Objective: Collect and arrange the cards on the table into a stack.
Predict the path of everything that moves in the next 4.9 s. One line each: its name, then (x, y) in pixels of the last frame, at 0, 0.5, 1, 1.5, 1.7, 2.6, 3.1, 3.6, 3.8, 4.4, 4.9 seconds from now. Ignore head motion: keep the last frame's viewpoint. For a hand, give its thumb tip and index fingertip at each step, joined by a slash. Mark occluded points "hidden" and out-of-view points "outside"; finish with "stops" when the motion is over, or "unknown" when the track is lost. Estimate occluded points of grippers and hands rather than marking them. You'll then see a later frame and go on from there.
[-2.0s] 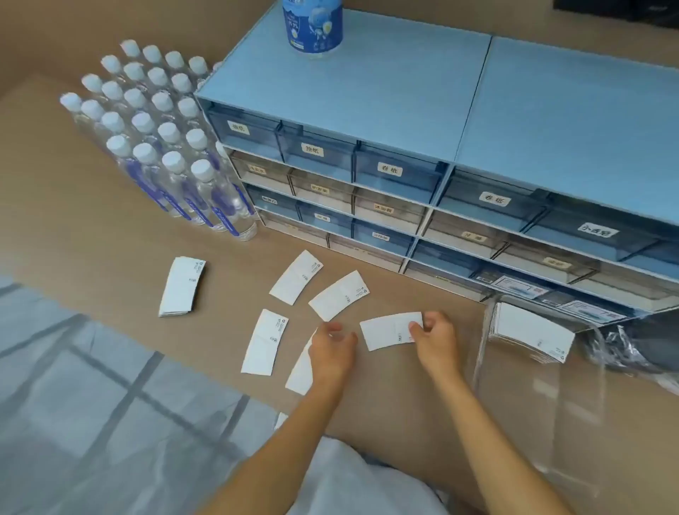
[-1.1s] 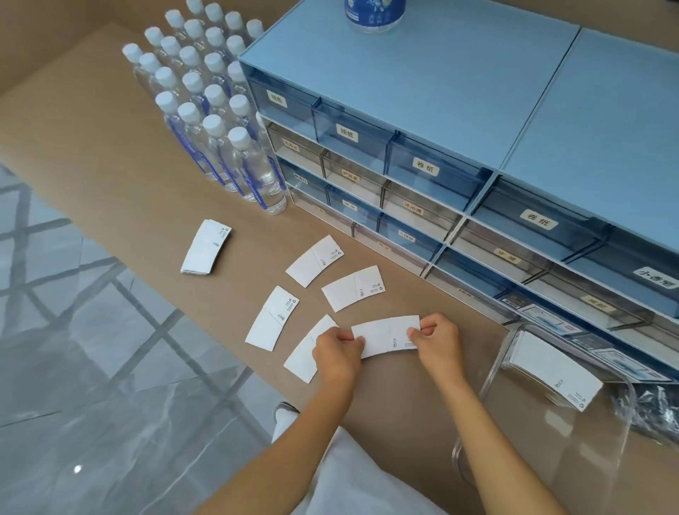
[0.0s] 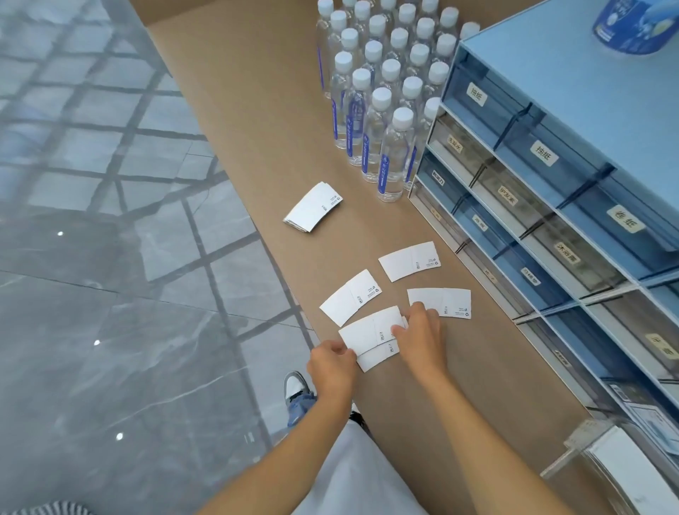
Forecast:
white curved card: (372, 330) (383, 328) (435, 305) (442, 300) (443, 304) (362, 285) (334, 281) (336, 279) (350, 276) (404, 256) (408, 255)
white curved card: (380, 355) (388, 354) (438, 327) (447, 318) (447, 322) (367, 307) (341, 298) (342, 296) (356, 292) (409, 270) (415, 268)
white curved card: (350, 297) (350, 297) (350, 297) (350, 297) (350, 297) (350, 297) (350, 297) (346, 312) (359, 309) (407, 288) (412, 287)
left hand: (343, 354)/(348, 345) (356, 346)/(356, 347) (404, 312)/(406, 312) (408, 310)/(418, 316) (413, 313)/(421, 313) (343, 306)/(341, 309) (322, 303)/(320, 305) (321, 299)/(319, 301) (334, 297)/(330, 301) (384, 275)/(381, 273) (392, 273)/(386, 271)
right hand: (397, 326)/(408, 317) (406, 333)/(414, 333) (459, 313)/(465, 320) (463, 308)/(469, 314) (461, 311)/(467, 317) (384, 288)/(388, 287) (358, 277)/(366, 273) (358, 277)/(365, 271) (370, 275)/(377, 276) (424, 261)/(429, 263) (431, 258)/(435, 256)

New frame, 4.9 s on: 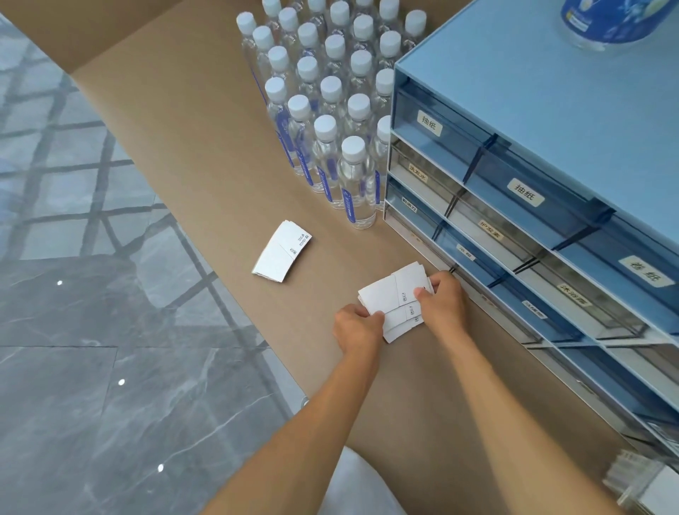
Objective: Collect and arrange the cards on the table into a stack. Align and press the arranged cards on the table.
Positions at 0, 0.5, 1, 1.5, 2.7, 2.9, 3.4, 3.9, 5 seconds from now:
white curved card: (394, 291) (402, 301) (423, 320) (434, 365) (421, 399) (419, 399) (419, 399) (420, 400) (420, 393)
white curved card: (401, 314) (405, 329) (412, 347) (412, 384) hidden hidden hidden hidden hidden
white curved card: (403, 329) (407, 344) (405, 361) (401, 393) hidden hidden hidden hidden hidden
left hand: (378, 316)/(372, 317) (382, 325)/(377, 326) (398, 328)/(392, 323) (404, 356)/(402, 350) (394, 378)/(408, 366) (394, 379)/(409, 366) (410, 385)/(421, 363) (414, 371)/(421, 382) (422, 387)/(423, 381)
right hand: (419, 289)/(424, 285) (425, 311)/(423, 308) (436, 344)/(438, 346) (438, 393)/(436, 399) (432, 422)/(449, 406) (431, 421)/(448, 405) (447, 410)/(445, 394) (453, 410)/(441, 395) (460, 407)/(439, 396)

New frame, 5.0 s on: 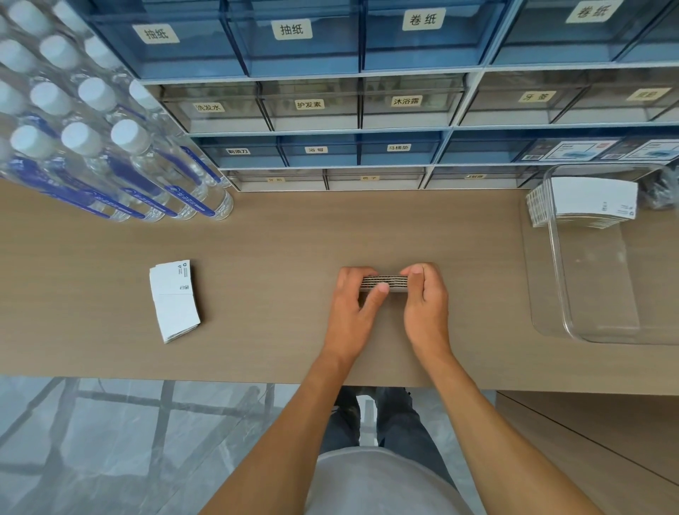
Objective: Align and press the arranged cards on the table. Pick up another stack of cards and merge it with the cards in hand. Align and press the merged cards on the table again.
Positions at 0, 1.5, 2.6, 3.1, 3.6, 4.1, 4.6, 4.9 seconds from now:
white curved card: (386, 288) (262, 324) (148, 309) (150, 303) (224, 255) (385, 278) (409, 283) (408, 293)
stack of white cards: (174, 299) (174, 299) (174, 299) (173, 307) (242, 278) (391, 302) (410, 267) (409, 273)
left hand: (382, 282)/(380, 278) (256, 340)/(247, 351) (152, 328)/(156, 345) (162, 321)/(163, 325) (221, 276)/(225, 272) (377, 290)/(364, 276) (387, 293)/(380, 262) (390, 302)/(382, 258)
right hand: (418, 268)/(400, 276) (275, 312)/(274, 295) (152, 292)/(157, 271) (153, 290)/(160, 272) (232, 251)/(245, 239) (401, 279)/(403, 265) (422, 293)/(436, 263) (413, 299)/(435, 257)

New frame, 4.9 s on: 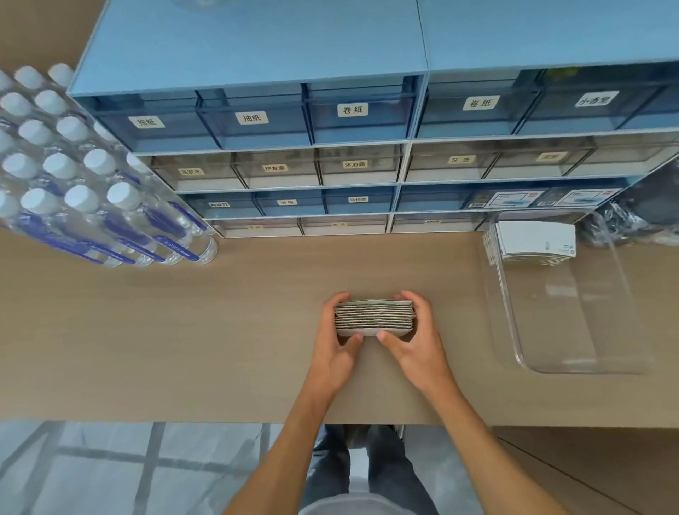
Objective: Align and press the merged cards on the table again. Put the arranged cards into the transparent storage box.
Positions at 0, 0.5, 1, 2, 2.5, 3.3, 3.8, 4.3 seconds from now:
white curved card: (373, 329) (372, 329) (372, 330) (372, 329) (368, 328) (374, 328) (365, 313) (413, 308)
stack of white cards: (373, 310) (371, 313) (371, 315) (369, 315) (367, 314) (373, 315) (363, 292) hidden
left hand: (358, 339)/(349, 297) (343, 305)/(355, 303) (346, 305)/(361, 305) (346, 302)/(363, 310) (378, 326)/(370, 308) (373, 332)/(368, 311) (367, 322)/(336, 289) (411, 321)/(400, 301)
right hand: (379, 335)/(397, 295) (396, 302)/(386, 299) (398, 302)/(385, 294) (398, 305)/(382, 290) (398, 305)/(381, 296) (377, 335)/(378, 308) (374, 319)/(386, 296) (422, 311)/(431, 300)

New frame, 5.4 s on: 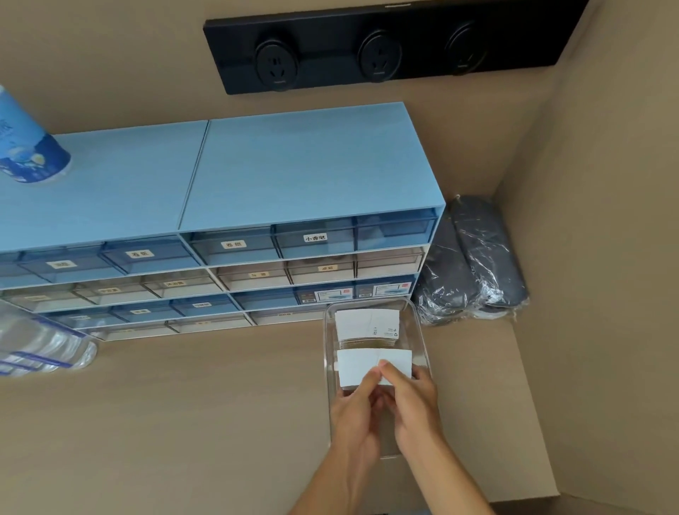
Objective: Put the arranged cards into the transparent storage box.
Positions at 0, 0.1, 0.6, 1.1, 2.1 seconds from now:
left hand: (384, 375)/(376, 379) (383, 371)/(373, 379) (378, 361)/(372, 372) (372, 364)/(374, 373) (368, 368)/(374, 376)
right hand: (378, 366)/(387, 362) (377, 363)/(384, 363) (371, 366)/(368, 379) (371, 362)/(376, 372) (377, 364)/(371, 374)

